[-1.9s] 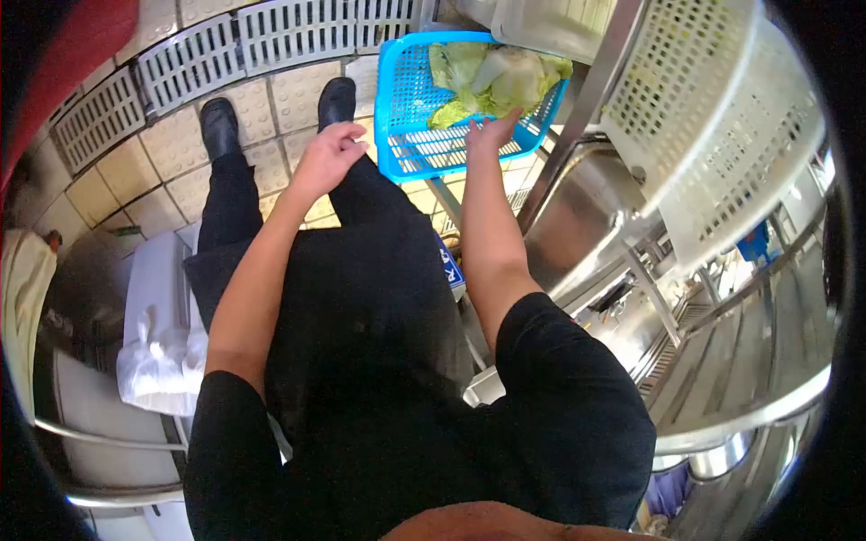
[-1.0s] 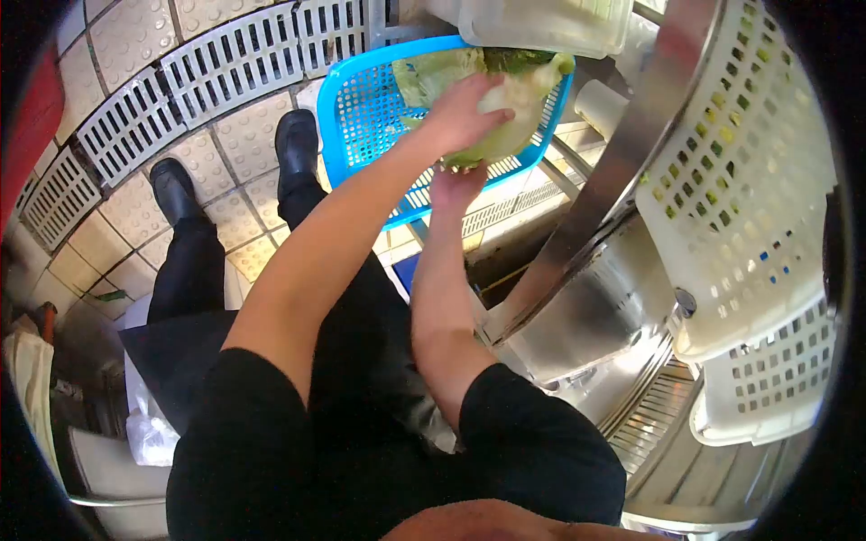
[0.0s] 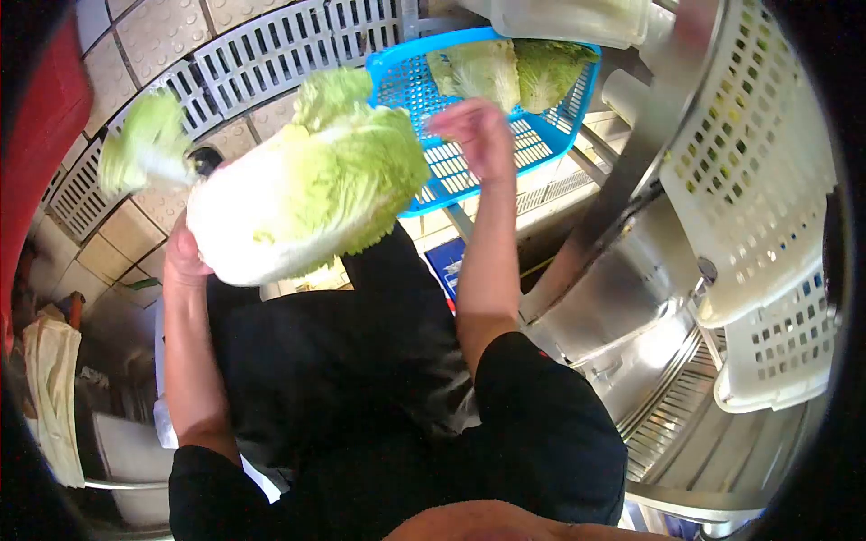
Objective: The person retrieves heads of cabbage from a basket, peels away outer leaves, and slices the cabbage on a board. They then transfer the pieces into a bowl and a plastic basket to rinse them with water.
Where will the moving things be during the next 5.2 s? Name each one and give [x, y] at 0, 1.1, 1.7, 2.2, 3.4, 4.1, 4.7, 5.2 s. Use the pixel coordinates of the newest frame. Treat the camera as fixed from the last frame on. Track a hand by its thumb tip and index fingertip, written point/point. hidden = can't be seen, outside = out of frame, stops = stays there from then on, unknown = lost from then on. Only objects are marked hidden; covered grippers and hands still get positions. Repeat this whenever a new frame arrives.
large napa cabbage: [306, 193] [270, 176] [262, 171] [172, 401] hidden hidden outside outside
smaller pale napa cabbage: [475, 73] [448, 90] [451, 89] [452, 149] hidden hidden hidden hidden
left hand: [177, 239]/[238, 169] [163, 215]/[224, 145] [168, 206]/[217, 146] [132, 445]/[129, 361] unknown
right hand: [476, 115]/[453, 119] [463, 105]/[452, 88] [463, 89]/[447, 77] [481, 161]/[480, 134] unknown

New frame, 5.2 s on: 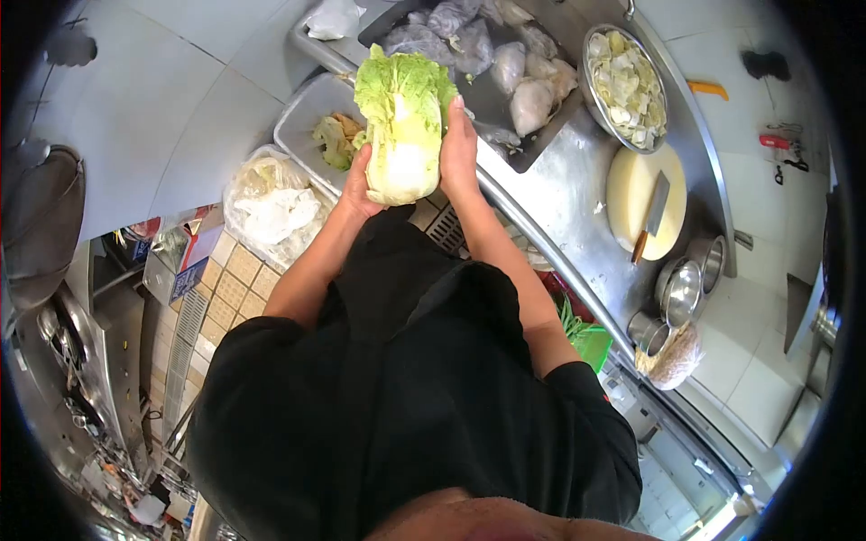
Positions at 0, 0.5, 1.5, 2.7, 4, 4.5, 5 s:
large napa cabbage: [405, 128] [362, 115] [270, 136] [334, 88] [464, 61] [493, 65] [494, 72]
left hand: [366, 145]/[401, 139] [335, 144]/[340, 130] [248, 175]/[281, 136] [266, 128]/[274, 122] [420, 102]/[404, 80] [385, 85]/[391, 80] [327, 137]/[330, 138]
right hand: [457, 100]/[439, 104] [409, 126]/[410, 113] [370, 141]/[363, 129] [358, 102]/[337, 100] [458, 86]/[467, 71] [511, 79]/[481, 62] [522, 98]/[487, 75]

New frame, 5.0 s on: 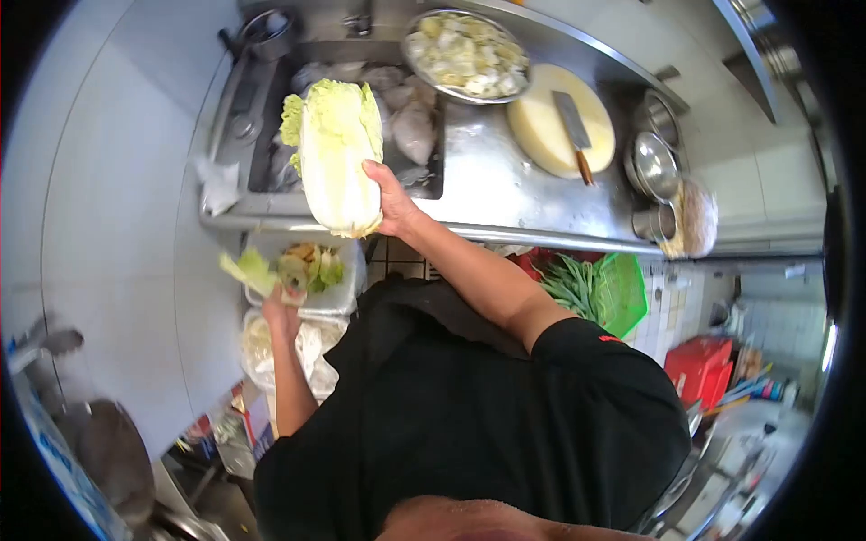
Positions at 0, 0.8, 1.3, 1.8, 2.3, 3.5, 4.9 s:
large napa cabbage: [338, 157] [461, 145] [579, 124] [577, 121] [586, 142] [579, 141] [560, 130]
cleaver with wooden handle: [572, 127] [583, 123] [621, 150] [618, 154] [623, 173] [609, 161] [606, 171]
left hand: [278, 283]/[283, 280] [452, 155]/[456, 148] [568, 138]/[589, 114] [563, 84]/[545, 62] [593, 158]/[579, 119] [583, 160]/[592, 132] [324, 273]/[295, 279]
right hand: [364, 164]/[335, 164] [568, 162]/[579, 154] [611, 183]/[615, 176] [611, 184]/[612, 182] [614, 208]/[612, 201] [614, 190]/[602, 198] [620, 194]/[611, 207]

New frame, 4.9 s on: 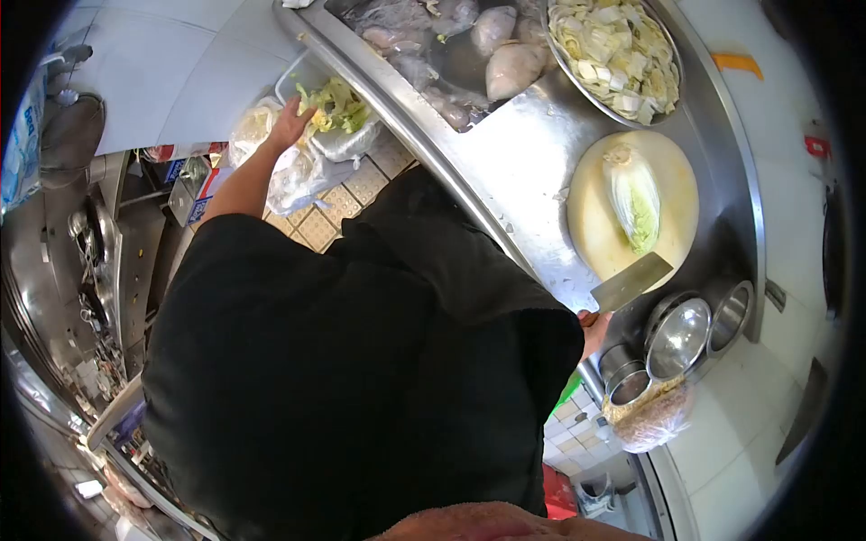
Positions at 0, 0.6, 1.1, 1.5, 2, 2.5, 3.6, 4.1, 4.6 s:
large napa cabbage: [632, 197] [632, 197] [632, 197] [632, 197] [632, 197] [644, 212] stops
cleaver with wooden handle: [629, 283] [607, 270] [604, 267] [635, 269] [637, 288] [633, 301] [664, 268] [672, 282] [670, 243]
left hand: [314, 108]/[297, 96] [315, 133]/[300, 128] [313, 123]/[304, 120] [423, 113]/[428, 107] [472, 95]/[512, 64] [619, 212]/[668, 208] [637, 230]/[666, 224] [629, 224]/[669, 212] [632, 215]/[663, 209]
right hand: [615, 316]/[595, 314] [613, 287]/[586, 305] [613, 274]/[587, 293] [606, 285]/[593, 291] [595, 301]/[590, 297] [592, 315]/[590, 310] [637, 289]/[613, 281] [642, 314]/[622, 296] [645, 265]/[620, 259]

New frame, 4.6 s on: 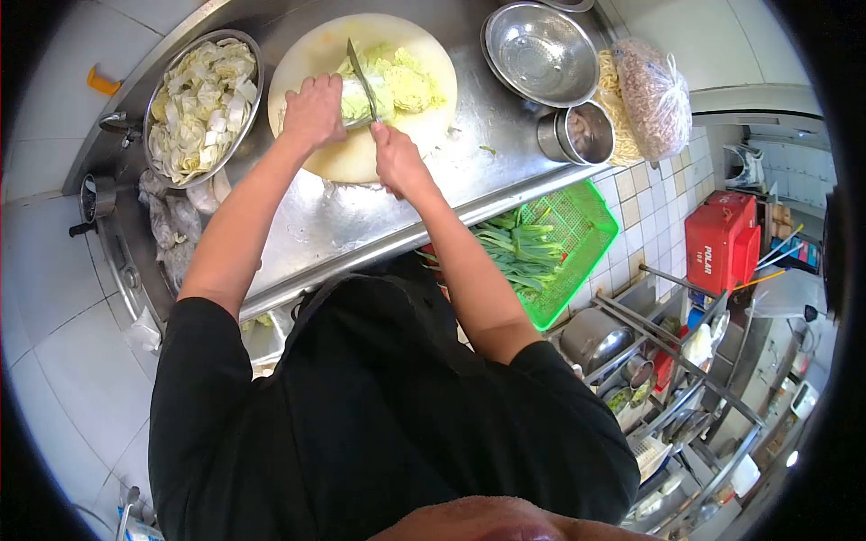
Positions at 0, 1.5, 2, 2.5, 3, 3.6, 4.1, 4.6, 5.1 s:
cleaver with wooden handle: [363, 84] [345, 93] [342, 114] [339, 118] [339, 125] [321, 125] [309, 103] [338, 158] [310, 135]
left hand: [332, 128]/[334, 84] [317, 132]/[316, 92] [312, 147]/[300, 100] [307, 142]/[300, 102] [308, 141]/[302, 96] [294, 132]/[293, 106] [294, 131]/[292, 105] [292, 131]/[288, 115] [290, 131]/[286, 116]
right hand: [378, 126]/[378, 149] [364, 135]/[364, 157] [375, 174]/[372, 184] [368, 169]/[368, 199] [357, 164]/[359, 186] [350, 178]/[349, 193] [327, 144]/[332, 167] [367, 214]/[372, 224] [331, 179]/[341, 190]

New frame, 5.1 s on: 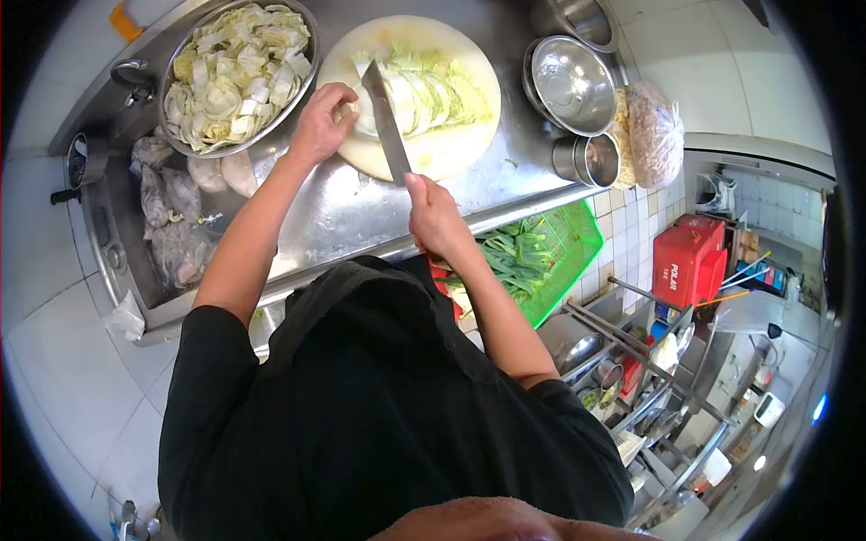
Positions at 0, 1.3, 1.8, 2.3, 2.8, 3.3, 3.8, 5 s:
large napa cabbage: [409, 100] [417, 92] [417, 92] [417, 92] [416, 95] [394, 85] [427, 93] [375, 52]
cleaver with wooden handle: [386, 124] [383, 176] [383, 167] [472, 198] [402, 186] [352, 148] [371, 87] [420, 100]
left hand: [353, 116]/[352, 99] [264, 234]/[257, 202] [230, 337]/[221, 327] [410, 156]/[399, 79] [416, 141]/[414, 107] [346, 86]/[320, 46] [256, 58]/[231, 39] [405, 70]/[369, 27]
right hand: [409, 172]/[404, 184] [420, 199]/[429, 245] [422, 209]/[431, 240] [471, 243]/[469, 264] [400, 231]/[407, 228] [359, 206]/[361, 193] [389, 172]/[390, 162] [416, 182]/[417, 165]

